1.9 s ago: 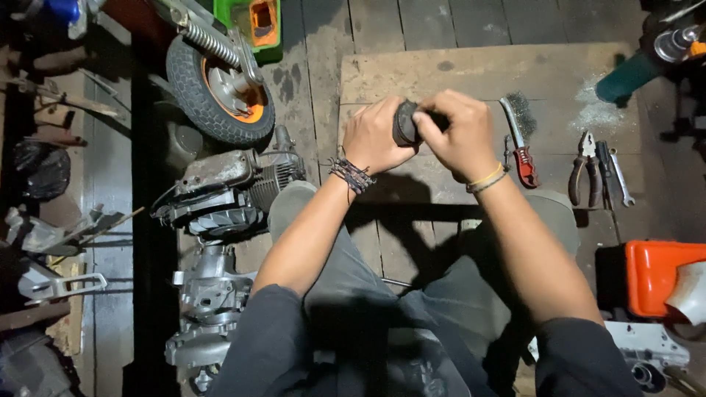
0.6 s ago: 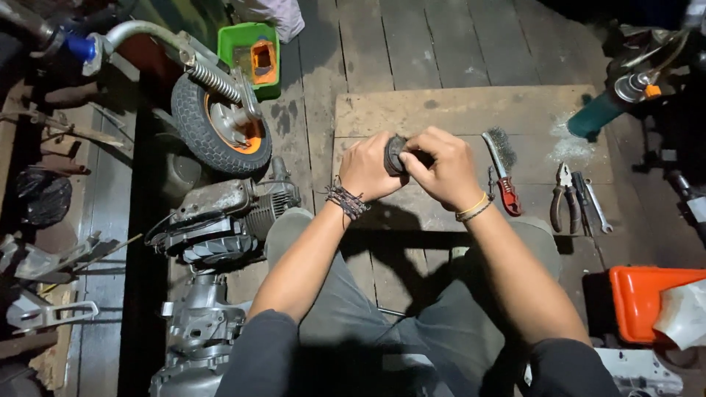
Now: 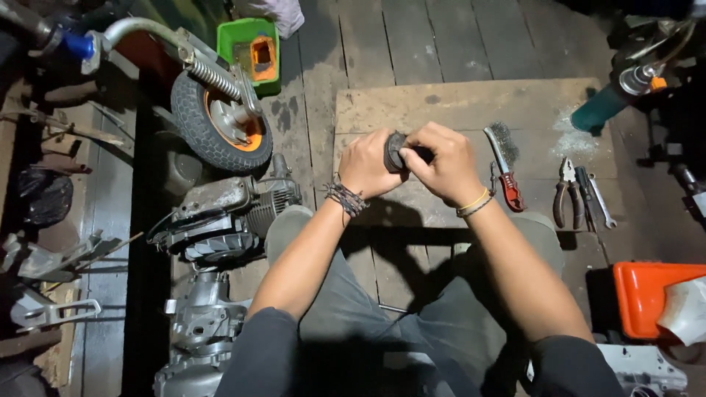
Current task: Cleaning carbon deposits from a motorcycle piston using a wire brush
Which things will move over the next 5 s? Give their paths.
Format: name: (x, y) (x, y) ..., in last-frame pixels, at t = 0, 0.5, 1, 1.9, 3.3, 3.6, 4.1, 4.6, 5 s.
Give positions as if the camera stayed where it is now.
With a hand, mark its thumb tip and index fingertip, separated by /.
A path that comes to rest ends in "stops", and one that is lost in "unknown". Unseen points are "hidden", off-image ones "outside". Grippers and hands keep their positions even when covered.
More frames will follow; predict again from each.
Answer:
left hand: (405, 170)/(394, 141) (404, 174)/(394, 146) (409, 173)/(396, 147) (407, 168)/(393, 142) (411, 159)/(399, 140) (406, 154)/(398, 141) (412, 172)/(400, 140) (411, 169)/(399, 141) (408, 159)/(398, 141)

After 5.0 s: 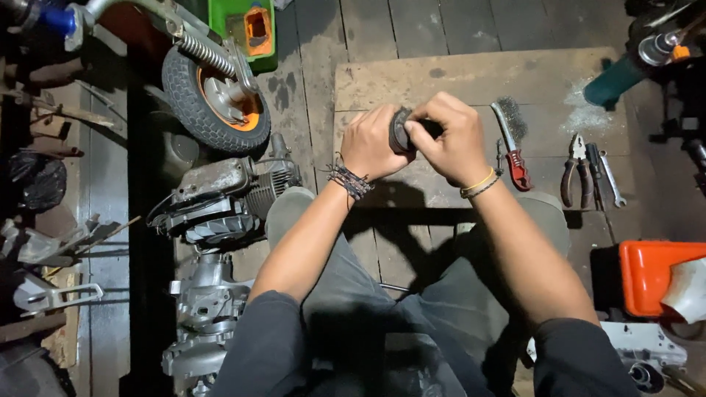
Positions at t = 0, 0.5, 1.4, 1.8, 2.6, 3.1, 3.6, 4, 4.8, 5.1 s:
dark carbon-coated piston: (402, 130) (404, 124) (398, 129) (401, 130) (395, 118) (395, 117) (411, 126) (426, 135) (425, 132) (413, 119)
short dark metal piston pin: (430, 128) (443, 121) (425, 138) (431, 132) (444, 125) (512, 110) (538, 118) (516, 134) (485, 155) (485, 155)
left hand: (410, 137)/(400, 118) (426, 137)/(405, 85) (410, 137)/(400, 119) (414, 144)/(403, 120) (408, 139)/(391, 109) (414, 134)/(392, 111) (428, 145)/(412, 120) (444, 158)/(426, 134) (442, 155)/(426, 131) (435, 139)/(410, 115)
right hand: (410, 122)/(412, 121) (421, 113)/(422, 116) (405, 130)/(409, 131) (413, 127)/(416, 127) (422, 124)/(425, 125) (496, 108)/(502, 106) (533, 128)/(531, 115) (502, 158)/(504, 149) (497, 157)/(497, 143) (499, 163)/(503, 154)

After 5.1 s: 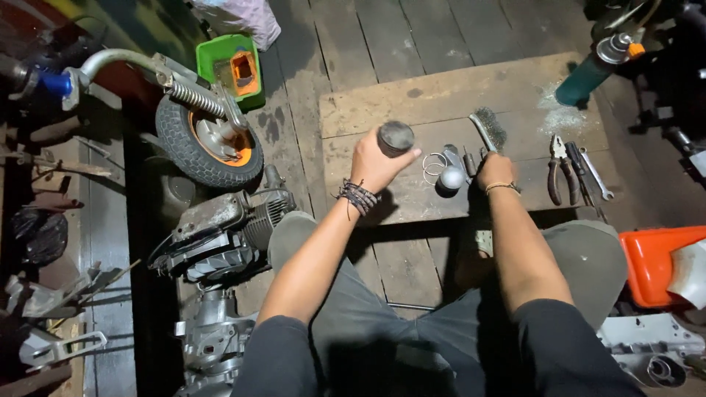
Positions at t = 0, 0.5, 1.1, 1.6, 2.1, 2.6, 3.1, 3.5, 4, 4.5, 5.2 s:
dark carbon-coated piston: (395, 138) (360, 116) (377, 124) (389, 132) (397, 134) (386, 131) stops
small wire end brush: hidden hidden (466, 81) (431, 118) (417, 142) (431, 117) (413, 131) (430, 121) (402, 149) (429, 114) (417, 137)
left hand: (418, 154)/(393, 134) (386, 122)/(353, 104) (405, 140)/(365, 111) (407, 145)/(384, 116) (406, 149)/(388, 112) (389, 143)/(376, 111) (386, 149)/(378, 119) (387, 146)/(374, 117) stops
right hand: (487, 170)/(490, 161) (491, 163)/(498, 155) (476, 91)/(467, 85) (440, 112)/(465, 132) (425, 139)/(430, 148) (436, 119)/(451, 127) (417, 132)/(427, 138) (437, 121)/(450, 128) (408, 147)/(414, 149) (437, 117)/(443, 121) (422, 134)/(429, 137)

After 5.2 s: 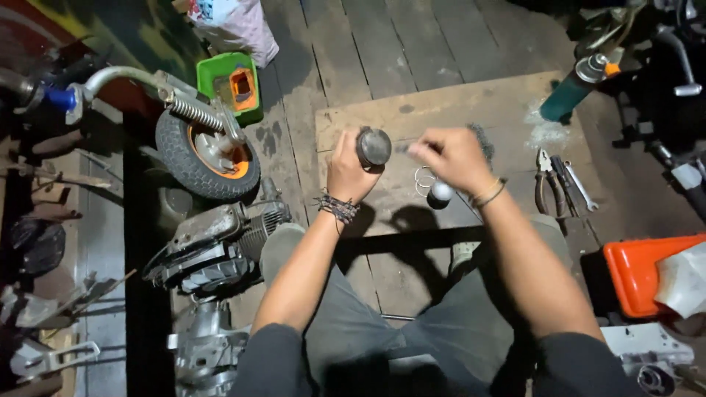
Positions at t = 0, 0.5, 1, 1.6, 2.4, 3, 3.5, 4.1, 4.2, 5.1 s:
dark carbon-coated piston: (373, 148) (370, 145) (375, 148) (373, 150) (375, 151) (379, 153) (383, 154) stops
small wire end brush: (405, 151) (415, 135) (395, 154) (408, 148) (423, 135) (416, 139) (397, 161) (400, 158) (421, 132) (399, 145)
left hand: (374, 160)/(364, 129) (372, 158)/(360, 125) (375, 155)/(367, 127) (379, 156)/(368, 130) (377, 163)/(367, 132) (381, 168)/(375, 135) (385, 167)/(379, 136) (386, 169)/(378, 137) (383, 167)/(374, 134) (386, 166)/(379, 139)
right hand: (410, 148)/(416, 152) (423, 137)/(433, 144) (403, 153)/(415, 162) (411, 149)/(416, 157) (432, 136)/(441, 142) (423, 141)/(434, 150) (404, 160)/(406, 166) (411, 150)/(420, 160) (425, 135)/(434, 143) (411, 145)/(409, 153)

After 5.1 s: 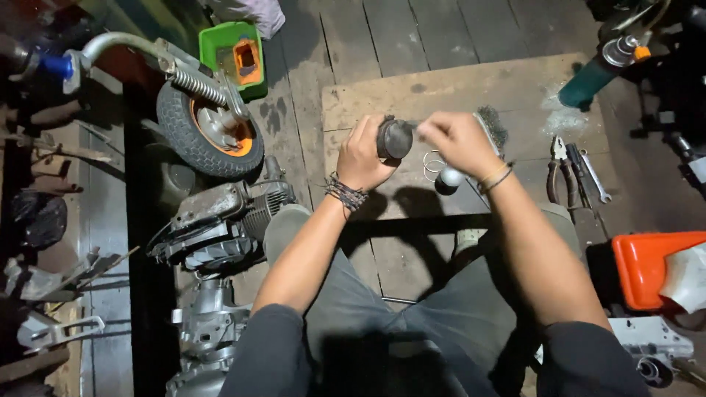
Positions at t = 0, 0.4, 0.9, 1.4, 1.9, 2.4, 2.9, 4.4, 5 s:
small wire end brush: (410, 127) (431, 116) (408, 141) (420, 119) (424, 116) (417, 126) (430, 113) (415, 126) (413, 137)
right hand: (423, 128)/(420, 136) (442, 119)/(450, 126) (416, 140)/(418, 146) (430, 120)/(438, 132) (433, 119)/(445, 129) (426, 127)/(428, 138) (439, 117)/(449, 129) (425, 129)/(427, 137) (423, 136)/(426, 144)

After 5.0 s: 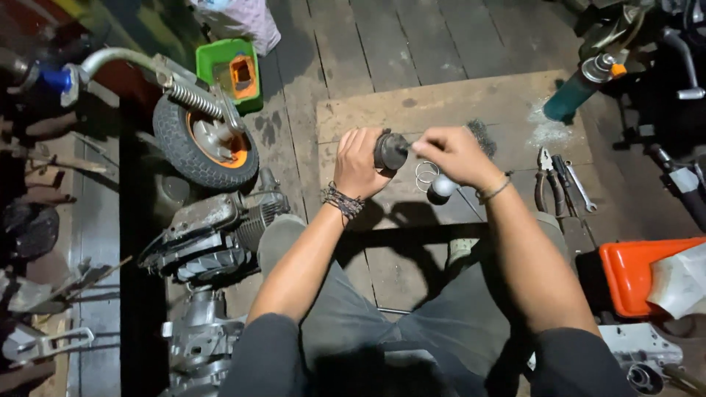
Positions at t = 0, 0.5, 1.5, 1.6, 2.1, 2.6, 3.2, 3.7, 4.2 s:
small wire end brush: (405, 148) (427, 126) (419, 138) (405, 155) (420, 133) (421, 126) (415, 133) (401, 160) (424, 127)
right hand: (414, 147)/(417, 155) (435, 128)/(448, 139) (428, 139)/(428, 145) (412, 154)/(417, 159) (426, 134)/(434, 140) (429, 130)/(441, 131) (424, 136)/(435, 138) (408, 160)/(414, 163) (432, 129)/(435, 135)

